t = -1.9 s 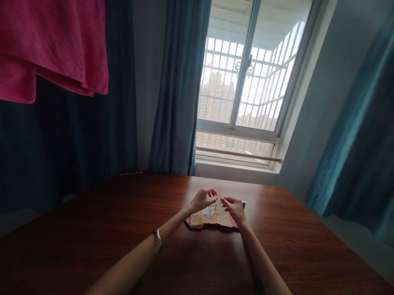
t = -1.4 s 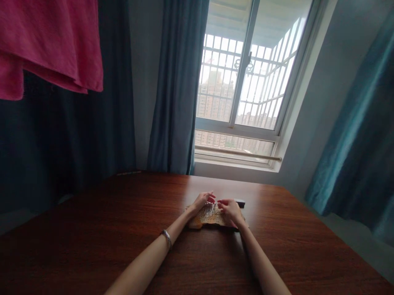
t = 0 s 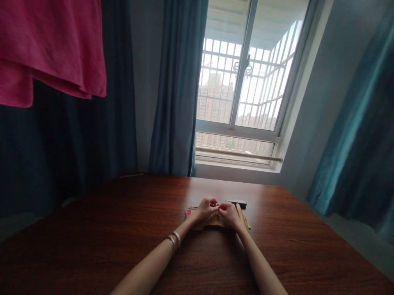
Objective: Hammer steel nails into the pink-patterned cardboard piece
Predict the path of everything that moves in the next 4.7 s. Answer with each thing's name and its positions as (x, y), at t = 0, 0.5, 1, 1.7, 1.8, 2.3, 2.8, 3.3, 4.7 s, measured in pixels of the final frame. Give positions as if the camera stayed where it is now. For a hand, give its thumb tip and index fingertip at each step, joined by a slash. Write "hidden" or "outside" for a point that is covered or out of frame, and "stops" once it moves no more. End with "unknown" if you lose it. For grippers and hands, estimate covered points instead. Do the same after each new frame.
wooden-handled hammer: (246, 225) (246, 228) (248, 228) (255, 219) (252, 220) (242, 227) (240, 226) (240, 227) (237, 227)
right hand: (220, 209)/(217, 210) (238, 208)/(238, 207) (243, 221)/(243, 220) (247, 212)/(245, 208) (245, 212)/(242, 210) (235, 215)/(232, 218) (234, 216)/(231, 218) (233, 216)/(230, 218) (232, 220)/(230, 212)

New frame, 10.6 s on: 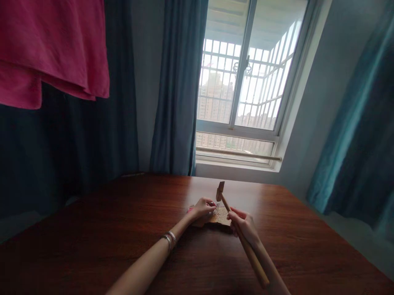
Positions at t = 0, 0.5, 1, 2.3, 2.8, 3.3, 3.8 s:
wooden-handled hammer: (235, 224) (235, 225) (235, 225) (252, 228) (254, 230) (256, 233) (254, 226)
left hand: (216, 207)/(216, 208) (217, 207)/(216, 208) (218, 207)/(216, 209) (210, 211)/(211, 199) (208, 220)/(209, 205) (209, 221)/(211, 207) (205, 221)/(209, 206)
right hand: (230, 213)/(226, 208) (230, 213)/(225, 209) (228, 214)/(224, 210) (247, 220)/(245, 212) (249, 223)/(246, 217) (254, 226)/(249, 221) (231, 213)/(229, 204)

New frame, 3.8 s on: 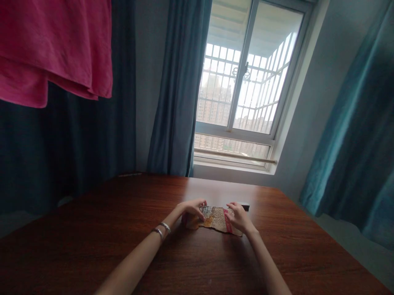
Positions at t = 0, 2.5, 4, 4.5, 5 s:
pink-patterned cardboard piece: (215, 219) (213, 220) (283, 233) (284, 232) (256, 223)
right hand: (228, 213)/(226, 205) (222, 217)/(216, 209) (283, 231)/(291, 234) (278, 235)/(293, 234) (251, 230)/(266, 223)

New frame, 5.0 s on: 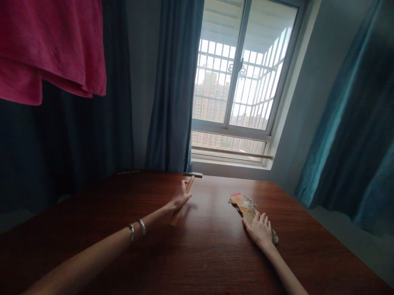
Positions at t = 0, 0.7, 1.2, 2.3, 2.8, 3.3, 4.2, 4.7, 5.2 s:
wooden-handled hammer: hidden (91, 215) (86, 219) (106, 204) (119, 199) (124, 195) stops
pink-patterned cardboard piece: (251, 214) (167, 204) (152, 206) (157, 202) (157, 203) (162, 202) stops
right hand: (245, 220)/(260, 214) (167, 216)/(180, 200) (155, 219)/(165, 200) (167, 212)/(168, 198) (170, 213)/(171, 197) unknown

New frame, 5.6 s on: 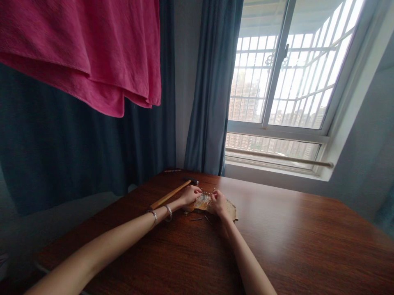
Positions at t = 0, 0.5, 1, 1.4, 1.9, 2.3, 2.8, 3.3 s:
left hand: (201, 194)/(203, 194) (192, 216)/(192, 216) (203, 197)/(203, 199) (205, 194)/(204, 197) (195, 217)/(191, 215) (200, 198)/(199, 201) (205, 196)/(204, 198) (199, 202)/(199, 203)
right hand: (213, 196)/(210, 196) (209, 223)/(211, 223) (210, 198)/(208, 201) (212, 195)/(209, 198) (210, 223)/(212, 220) (209, 200)/(210, 204) (208, 198)/(206, 200) (207, 205)/(208, 208)

